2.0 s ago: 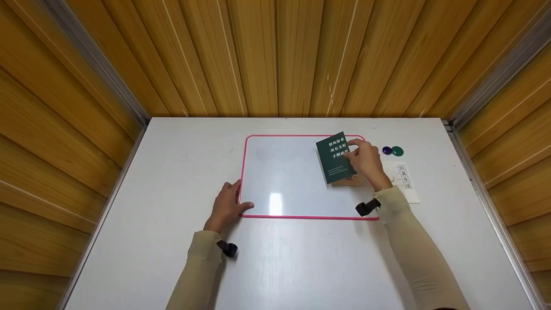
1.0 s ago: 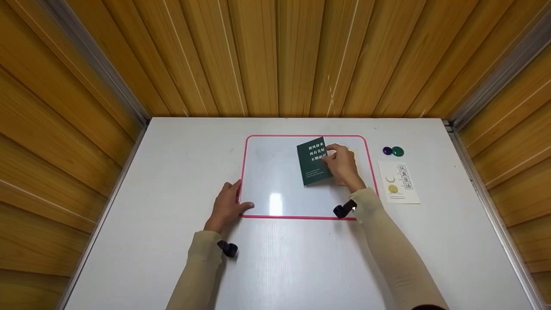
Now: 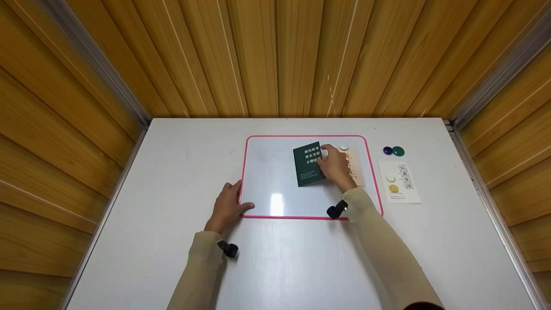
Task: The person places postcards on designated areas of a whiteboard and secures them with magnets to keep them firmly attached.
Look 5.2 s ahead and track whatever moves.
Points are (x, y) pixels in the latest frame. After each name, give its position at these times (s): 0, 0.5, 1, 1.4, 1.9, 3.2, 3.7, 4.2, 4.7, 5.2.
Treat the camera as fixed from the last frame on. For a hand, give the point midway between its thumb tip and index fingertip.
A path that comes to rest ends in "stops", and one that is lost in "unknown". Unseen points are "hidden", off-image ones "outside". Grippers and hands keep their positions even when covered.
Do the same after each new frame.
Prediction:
right hand: (323, 156) (319, 161) (316, 165) (316, 166) (315, 166) (314, 167) (314, 166) (316, 165) (316, 160) (318, 158)

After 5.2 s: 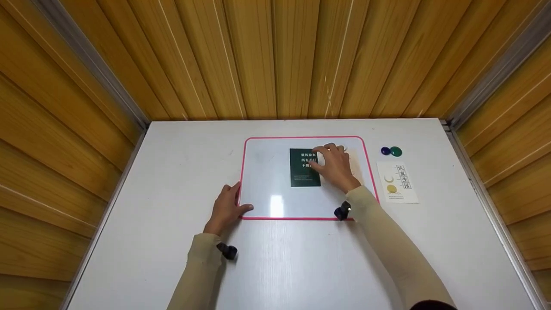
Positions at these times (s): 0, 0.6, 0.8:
right hand: (316, 159) (323, 155) (327, 154)

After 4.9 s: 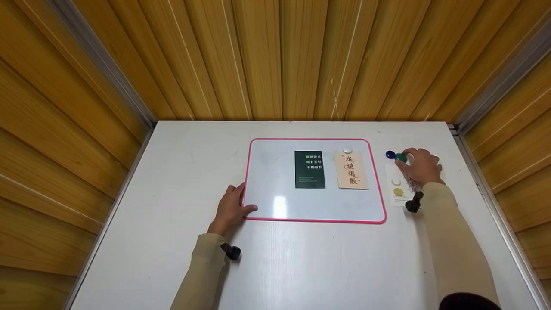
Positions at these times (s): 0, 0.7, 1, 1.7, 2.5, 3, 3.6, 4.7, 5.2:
round green magnet: (401, 158) (402, 158) (403, 157) (403, 155) (401, 151) (398, 147) (387, 144) (364, 137) (354, 137)
right hand: (404, 162) (405, 162) (406, 161) (407, 158) (404, 154) (401, 151) (390, 147) (368, 142) (358, 141)

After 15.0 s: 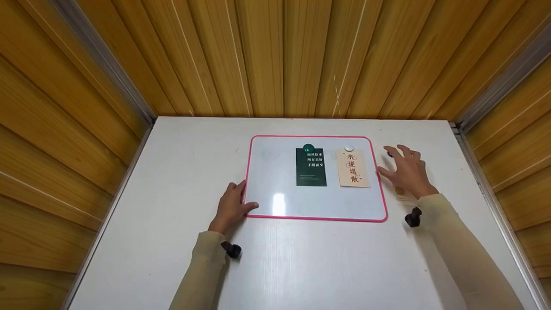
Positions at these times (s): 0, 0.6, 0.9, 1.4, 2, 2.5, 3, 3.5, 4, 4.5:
white postcard with yellow moons: (403, 192) (403, 192) (403, 192) (403, 192) (403, 192) (406, 183) (405, 183) (402, 181) (403, 181) (405, 177)
right hand: (386, 161) (395, 166) (400, 169) (403, 174) (402, 176) (402, 176) (407, 177) (411, 175) (420, 172) (421, 168)

